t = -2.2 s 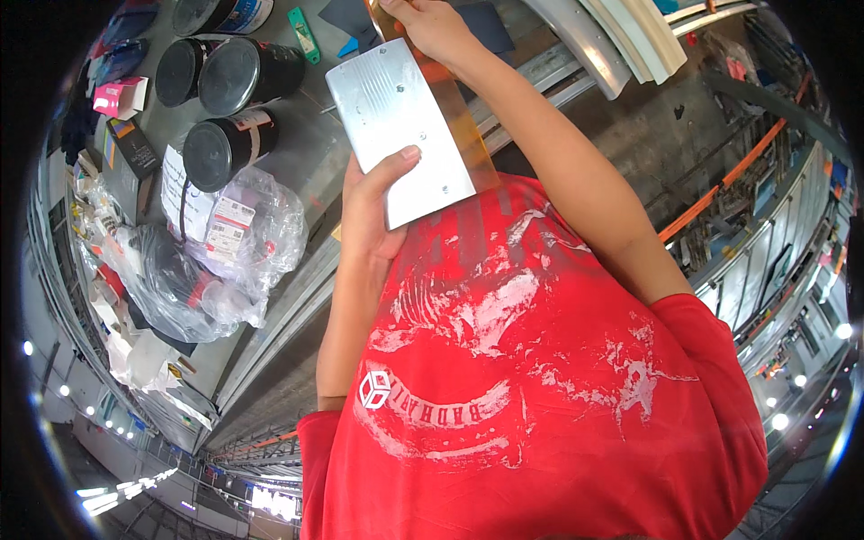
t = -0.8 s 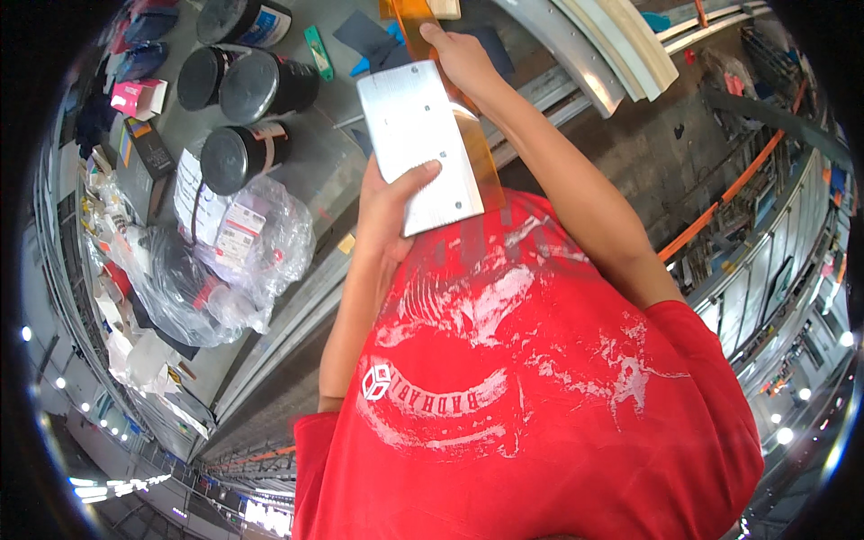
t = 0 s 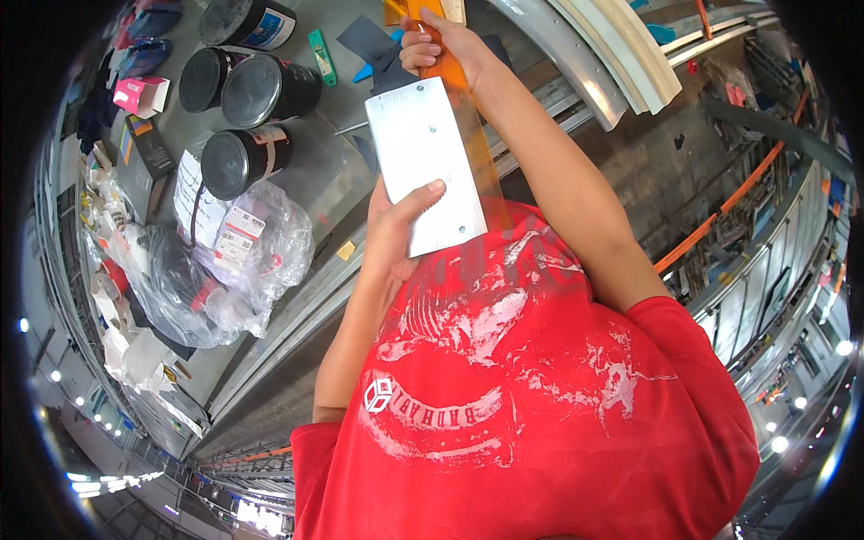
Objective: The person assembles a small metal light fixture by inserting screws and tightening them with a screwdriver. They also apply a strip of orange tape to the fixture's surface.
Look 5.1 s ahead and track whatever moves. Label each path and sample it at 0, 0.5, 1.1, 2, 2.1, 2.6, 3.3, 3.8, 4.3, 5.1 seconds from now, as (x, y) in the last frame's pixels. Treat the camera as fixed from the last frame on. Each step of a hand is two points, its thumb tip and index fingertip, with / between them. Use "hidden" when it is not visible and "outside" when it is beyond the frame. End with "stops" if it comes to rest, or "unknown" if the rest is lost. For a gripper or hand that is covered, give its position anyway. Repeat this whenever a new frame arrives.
ribbed aluminium holder: (425, 166) (420, 154) (430, 160) (418, 154) (412, 152) (420, 165) (393, 159) (334, 160) (365, 162) (388, 165)
translucent orange strip: (456, 92) (450, 86) (459, 92) (449, 70) (439, 68) (440, 69) (410, 49) (379, 52) (401, 52) (415, 57)
orange-handled screwdriver: (354, 128) (354, 128) (354, 128) (354, 128) (354, 128) (354, 128) (354, 128) (417, 107) (552, 144) (588, 144)
left hand: (440, 186)/(422, 161) (431, 167)/(422, 148) (441, 170)/(430, 152) (433, 168)/(395, 129) (423, 162)/(380, 121) (423, 134)/(372, 91) (390, 142)/(390, 122) (310, 151)/(354, 124) (312, 129)/(404, 111) (355, 138)/(413, 111)
right hand: (421, 13)/(406, 28) (406, 9)/(390, 18) (420, 18)/(404, 33) (446, 13)/(413, 35) (463, 49)/(438, 69) (455, 110)/(451, 127) (439, 113)/(437, 126) (429, 116)/(426, 96) (564, 169)/(575, 150) (605, 210)/(596, 169)

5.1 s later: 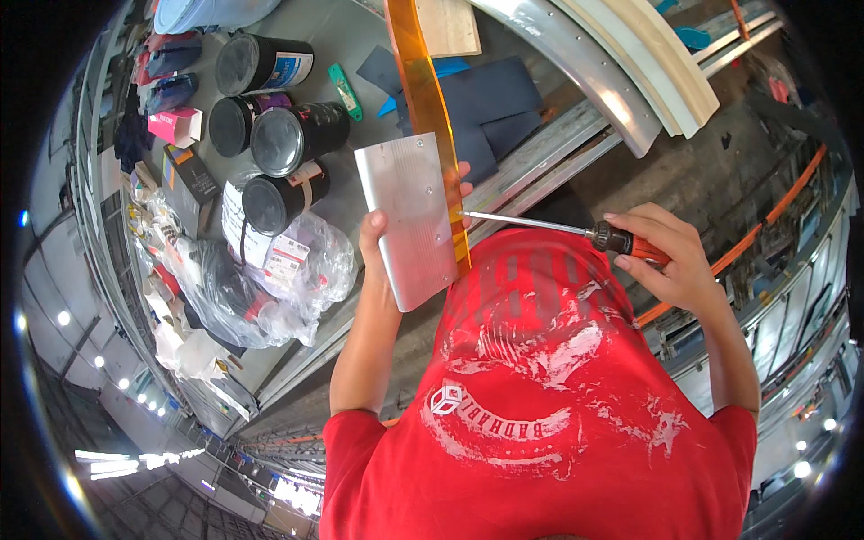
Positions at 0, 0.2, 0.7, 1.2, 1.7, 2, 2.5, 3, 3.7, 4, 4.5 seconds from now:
ribbed aluminium holder: (409, 219) (400, 216) (422, 225) (450, 208) (411, 205) (394, 203) (405, 206) (407, 203) stops
translucent orange strip: (427, 105) (412, 108) (458, 77) (498, 76) (465, 94) (424, 110) (436, 115) stops
orange-handled screwdriver: (583, 231) (564, 209) (574, 208) (579, 201) (559, 188) (540, 191) (503, 225) (466, 234) (430, 258) (467, 245) (466, 233)
left hand: (371, 205)/(434, 154) (374, 206)/(424, 153) (436, 250)/(430, 165) (461, 266)/(445, 169) (382, 202)/(444, 164) (348, 181)/(422, 147) (358, 177)/(436, 148) (363, 171)/(437, 145) (382, 174)/(447, 152) (389, 174)/(448, 151) (388, 179)/(445, 152)
right hand: (623, 260)/(615, 218) (619, 251)/(609, 209) (624, 260)/(620, 222) (625, 257)/(618, 221) (606, 255)/(607, 212) (595, 250)/(596, 211) (579, 227)/(570, 195) (588, 215)/(567, 183) (597, 222)/(596, 177) (601, 239)/(597, 203) (597, 230)/(598, 186)

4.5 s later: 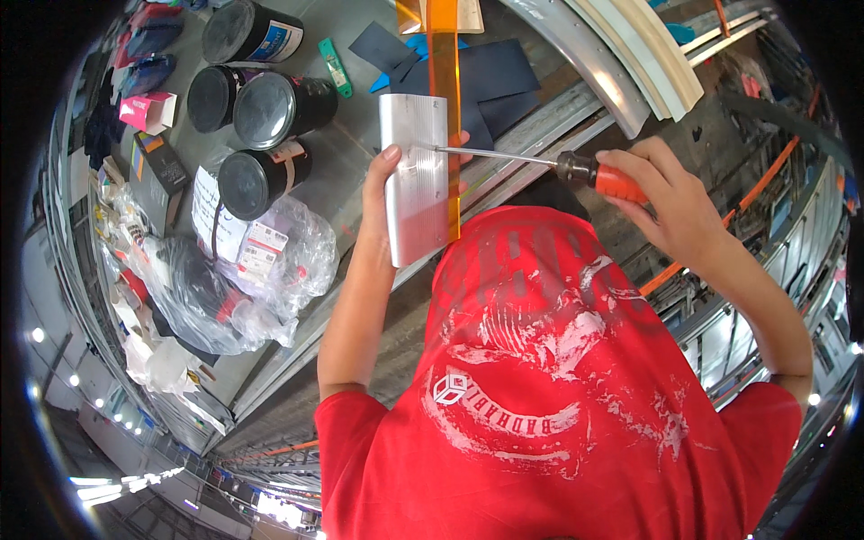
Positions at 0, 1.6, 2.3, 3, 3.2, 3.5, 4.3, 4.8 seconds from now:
orange-handled screwdriver: (551, 163) (558, 167) (559, 165) (561, 177) (559, 178) (557, 171) (559, 168) (556, 177)
left hand: (393, 147)/(445, 127) (427, 190)/(433, 173) (433, 189)/(434, 173) (434, 188)/(436, 172) (433, 188)/(434, 172) (435, 189)/(435, 172) (433, 191)/(435, 175) (430, 189)/(430, 163)
right hand: (613, 198)/(612, 157) (617, 187)/(618, 171) (621, 191)/(629, 163) (623, 176)/(617, 184) (619, 200)/(611, 201) (613, 198)/(624, 175) (616, 200)/(594, 168) (599, 212)/(596, 183)

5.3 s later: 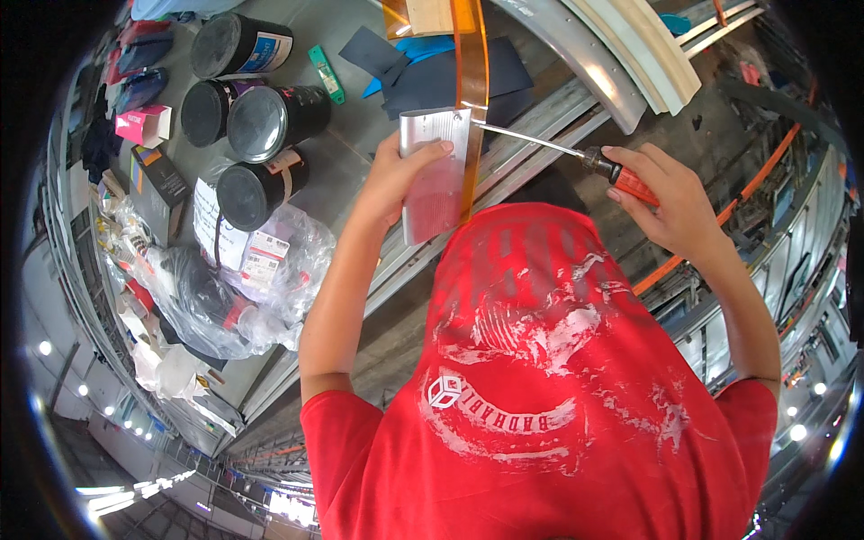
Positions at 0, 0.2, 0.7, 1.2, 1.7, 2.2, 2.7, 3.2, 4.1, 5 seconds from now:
ribbed aluminium holder: (433, 175) (440, 173) (453, 175) (453, 175) (450, 167) (452, 165) (477, 165) (451, 168) (427, 169) (438, 165)
translucent orange strip: (473, 81) (473, 78) (484, 79) (483, 80) (481, 61) (482, 63) (523, 57) (488, 74) (454, 77) (461, 71)
orange-handled screwdriver: (576, 154) (575, 157) (574, 164) (575, 166) (570, 172) (566, 210) (592, 217) (580, 206) (545, 175) (550, 172)
left hand: (443, 150)/(442, 132) (450, 154)/(446, 136) (462, 157)/(458, 137) (462, 157)/(458, 137) (458, 159)/(452, 143) (466, 170)/(455, 144) (482, 172)/(473, 139) (462, 171)/(453, 146) (444, 163)/(428, 148) (453, 164)/(441, 136)
right hand: (620, 195)/(612, 155) (619, 199)/(613, 159) (612, 204)/(609, 166) (611, 208)/(611, 171) (612, 204)/(620, 176) (606, 233)/(607, 226) (624, 234)/(628, 209) (617, 239)/(639, 197) (599, 206)/(594, 181) (600, 189)/(591, 186)

